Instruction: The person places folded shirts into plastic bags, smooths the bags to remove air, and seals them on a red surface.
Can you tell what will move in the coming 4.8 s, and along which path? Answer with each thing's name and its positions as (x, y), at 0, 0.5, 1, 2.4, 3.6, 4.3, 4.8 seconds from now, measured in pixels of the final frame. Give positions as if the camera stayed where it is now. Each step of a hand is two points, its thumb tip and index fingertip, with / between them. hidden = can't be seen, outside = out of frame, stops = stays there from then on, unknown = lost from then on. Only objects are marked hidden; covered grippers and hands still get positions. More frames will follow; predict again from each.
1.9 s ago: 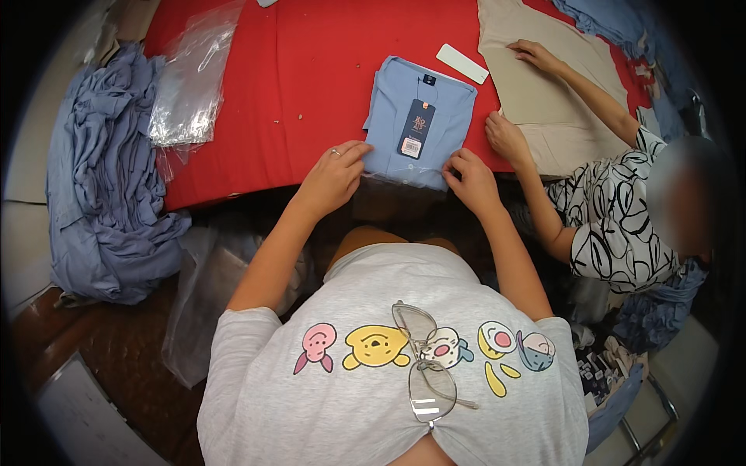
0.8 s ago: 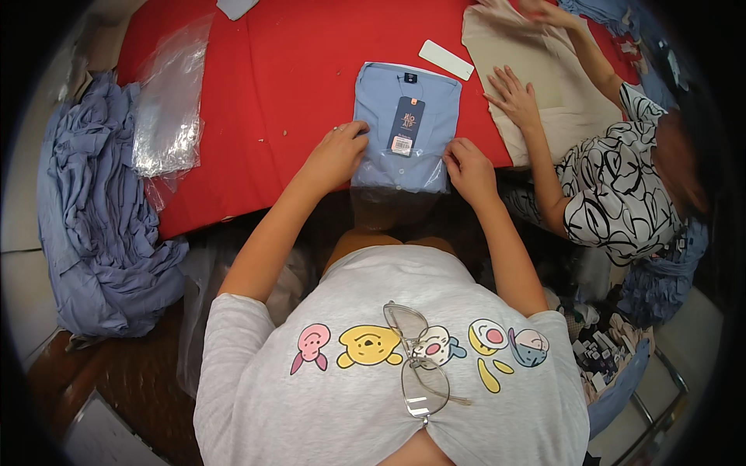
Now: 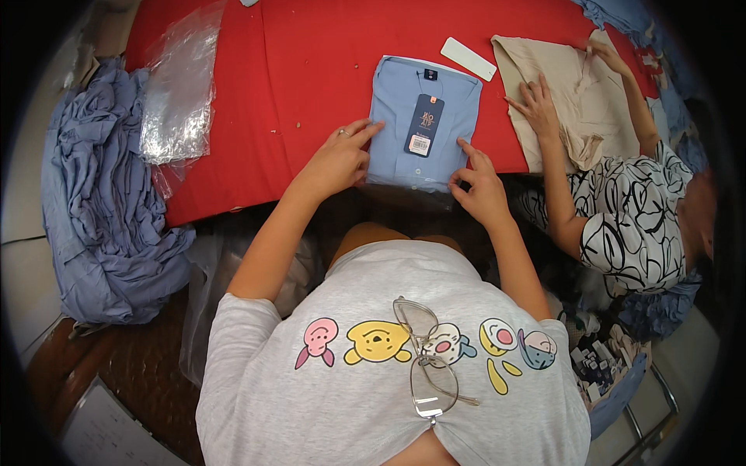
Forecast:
folded light blue shirt with tag: (422, 123) (420, 123) (405, 145) (402, 127) (407, 133) stops
clear plastic bag: (410, 196) (412, 189) (408, 210) (406, 173) (425, 214) (406, 210) (397, 208)
left hand: (362, 170)/(358, 167) (372, 154)/(368, 150) (357, 195)/(353, 192) (354, 144)/(351, 141) (401, 228)/(393, 220) (370, 207)/(371, 201) (347, 188)/(346, 183)
right hand: (454, 187)/(458, 184) (457, 174)/(460, 169) (449, 186)/(453, 180) (453, 152)/(456, 148) (465, 220)/(469, 220) (452, 197)/(454, 194) (443, 192)/(447, 189)

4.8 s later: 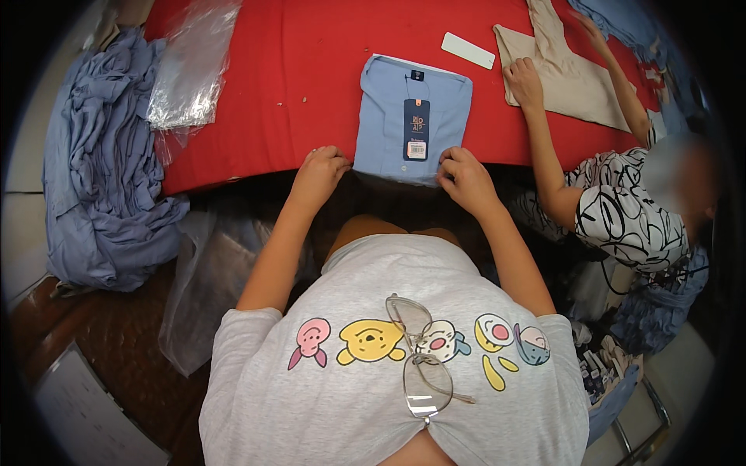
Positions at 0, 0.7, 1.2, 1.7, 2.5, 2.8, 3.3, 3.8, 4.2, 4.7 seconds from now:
folded light blue shirt with tag: (411, 120) (414, 121) (416, 123) (409, 130) (409, 127) (407, 124) (406, 143) (333, 23) (339, 65) (345, 52)
clear plastic bag: (395, 190) (400, 177) (407, 162) (409, 151) (408, 150) (407, 140) (406, 133) (325, 25) (337, 73) (344, 61)
left hand: (346, 167)/(346, 162) (364, 134)/(363, 130) (401, 105)/(406, 86) (423, 99)/(419, 69) (370, 130)/(362, 124) (369, 105)/(367, 101) (374, 81)/(367, 81) (272, 97)/(270, 91) (330, 134)/(330, 107) (351, 105)/(348, 96)
right hand: (442, 177)/(446, 175) (455, 157)/(461, 154) (458, 148)/(464, 145) (452, 140)/(461, 136) (459, 128)/(461, 121) (456, 117)/(457, 110) (461, 90)/(457, 87) (444, 84)/(432, 74) (373, 166)/(360, 150) (359, 156)/(351, 136)

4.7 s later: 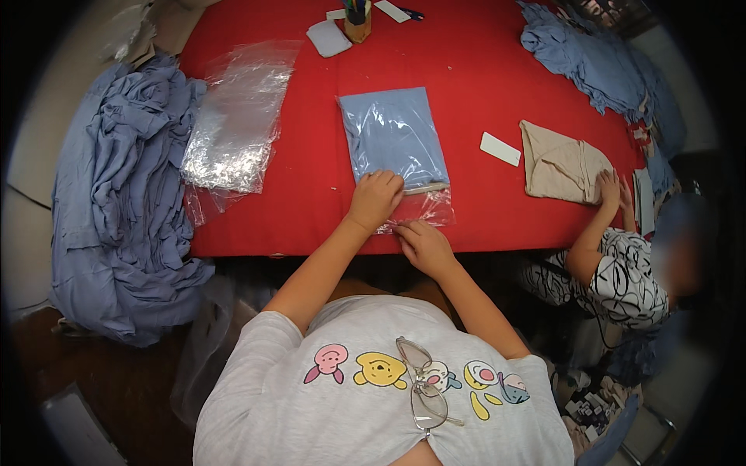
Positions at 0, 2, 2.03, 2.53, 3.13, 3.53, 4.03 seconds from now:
folded light blue shirt with tag: (393, 137) (391, 150) (391, 150) (387, 151) (388, 150) (388, 150) (391, 158)
clear plastic bag: (395, 149) (389, 161) (390, 161) (388, 162) (388, 162) (388, 161) (391, 167)
left hand: (399, 194)/(397, 185) (352, 150)/(342, 157) (352, 151)/(342, 157) (340, 148)/(340, 155) (344, 145)/(341, 152) (345, 144)/(336, 149) (413, 144)/(415, 119)
right hand: (404, 243)/(398, 224) (362, 162)/(367, 152) (363, 161)/(367, 152) (364, 161)/(363, 145) (356, 173)/(346, 151) (365, 186)/(383, 154) (371, 203)/(405, 172)

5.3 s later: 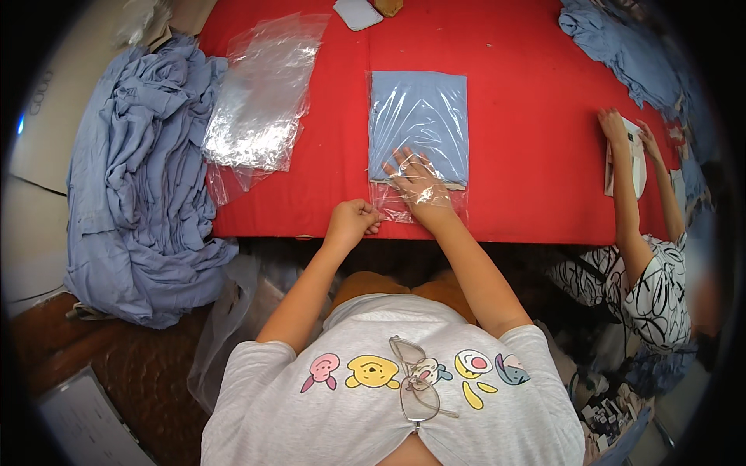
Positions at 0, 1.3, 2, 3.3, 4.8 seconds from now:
clear plastic bag: (418, 142) (419, 147) (420, 152) stops
left hand: (381, 215)/(377, 216) (415, 130)/(402, 98) (406, 195)/(422, 163) (448, 197)/(467, 174) (448, 197)/(466, 174)
right hand: (401, 186)/(385, 164) (412, 116)/(433, 92) (464, 218)/(469, 201) (460, 247)/(464, 243) (443, 243)/(439, 234)

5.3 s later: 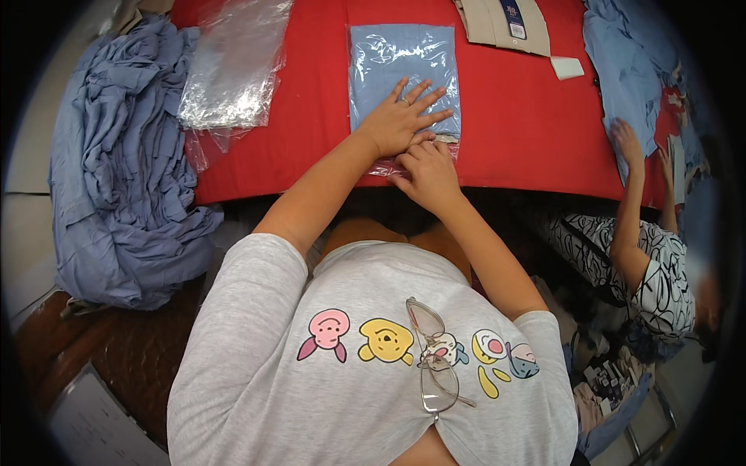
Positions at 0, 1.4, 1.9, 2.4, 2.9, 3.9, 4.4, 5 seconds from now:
folded light blue shirt with tag: (404, 82) (405, 84) (406, 86) (402, 85) (397, 85) (397, 89) (397, 93) (394, 98)
left hand: (434, 136)/(453, 112) (372, 185)/(385, 160) (363, 140)/(365, 138) (361, 111)/(365, 124) (361, 102)/(362, 122) (398, 92)/(402, 64) (400, 57)/(392, 31) (388, 59)/(378, 36)
right hand: (399, 173)/(403, 160) (457, 187)/(444, 152) (457, 152)/(447, 142) (448, 106)/(444, 107) (441, 94)/(449, 97) (402, 101)/(413, 65) (402, 66)/(413, 35) (395, 64)/(402, 25)

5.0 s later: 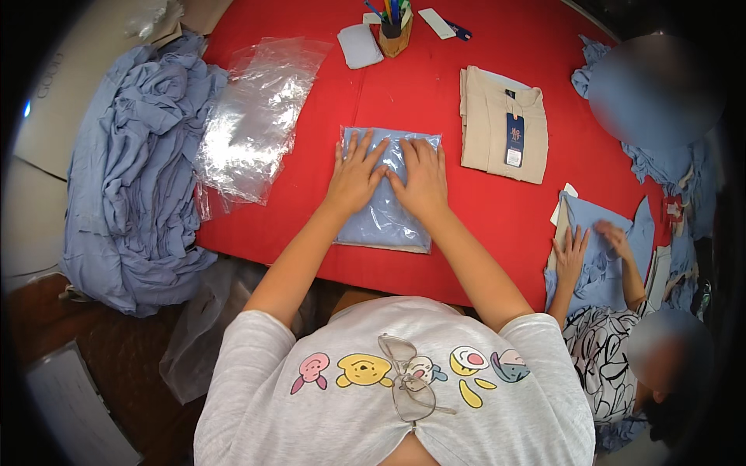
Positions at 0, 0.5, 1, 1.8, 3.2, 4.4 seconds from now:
folded light blue shirt with tag: (387, 190) (373, 188) (312, 154) (278, 4) stops
clear plastic bag: (387, 190) (372, 188) (312, 154) (278, 4) stops
beige shirt with tag: (504, 125) (504, 125) (504, 125) (505, 133) (409, 244) (405, 259)
left hand: (383, 167)/(381, 140) (317, 199)/(364, 213) (285, 149)/(293, 143) (396, 99)/(402, 107) (324, 198)/(321, 187) (329, 279)/(339, 261)
right hand: (389, 172)/(406, 133) (393, 177)/(390, 153) (372, 206)/(368, 172) (537, 123)/(553, 139) (373, 238)/(385, 202) (385, 206)/(386, 196)

